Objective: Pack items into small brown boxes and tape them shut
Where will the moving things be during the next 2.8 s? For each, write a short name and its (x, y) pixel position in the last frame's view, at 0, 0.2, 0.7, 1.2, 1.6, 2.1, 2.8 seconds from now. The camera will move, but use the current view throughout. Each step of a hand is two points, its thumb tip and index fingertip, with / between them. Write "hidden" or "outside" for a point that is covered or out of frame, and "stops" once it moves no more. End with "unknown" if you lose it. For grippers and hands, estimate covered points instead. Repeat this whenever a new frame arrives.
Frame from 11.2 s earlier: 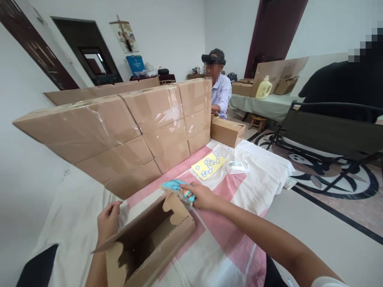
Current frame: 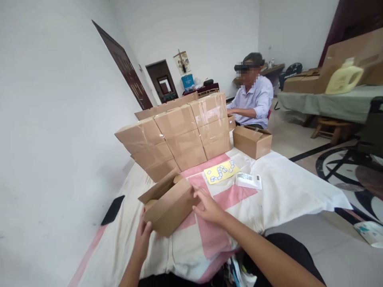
small brown cardboard box: (169, 204) (178, 200) (193, 205) (195, 200) stops
left hand: (151, 217)/(146, 205) (158, 209)/(153, 199) (184, 208)/(181, 203) (205, 200)/(198, 187) (204, 199)/(197, 187) (204, 199)/(196, 188) (206, 203)/(197, 187)
right hand: (194, 207)/(192, 198) (201, 194)/(201, 185) (210, 187)/(207, 180) (257, 173)/(252, 174) (264, 175)/(258, 178) (254, 175)/(251, 179) (249, 175)/(250, 178)

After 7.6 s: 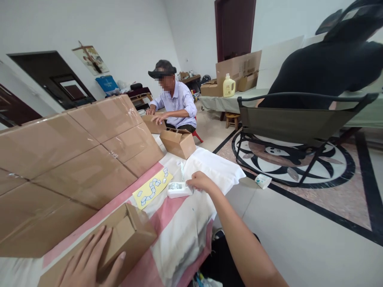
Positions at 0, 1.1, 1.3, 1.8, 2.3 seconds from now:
left hand: (118, 258)/(106, 230) (121, 252)/(108, 226) stops

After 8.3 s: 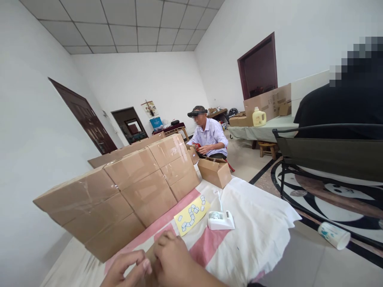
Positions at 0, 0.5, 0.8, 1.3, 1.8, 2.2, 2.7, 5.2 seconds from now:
small brown cardboard box: (153, 267) (151, 271) outside outside outside outside outside outside
strip of clear tape: hidden hidden (156, 261) (156, 265) (162, 256) (162, 249) (162, 251) outside
right hand: (154, 270)/(155, 261) (156, 272)/(156, 272) (165, 272)/(157, 270) (166, 263)/(154, 268) (168, 259)/(162, 235) (168, 259)/(161, 237) (168, 258)/(162, 236) (181, 234)/(183, 226)

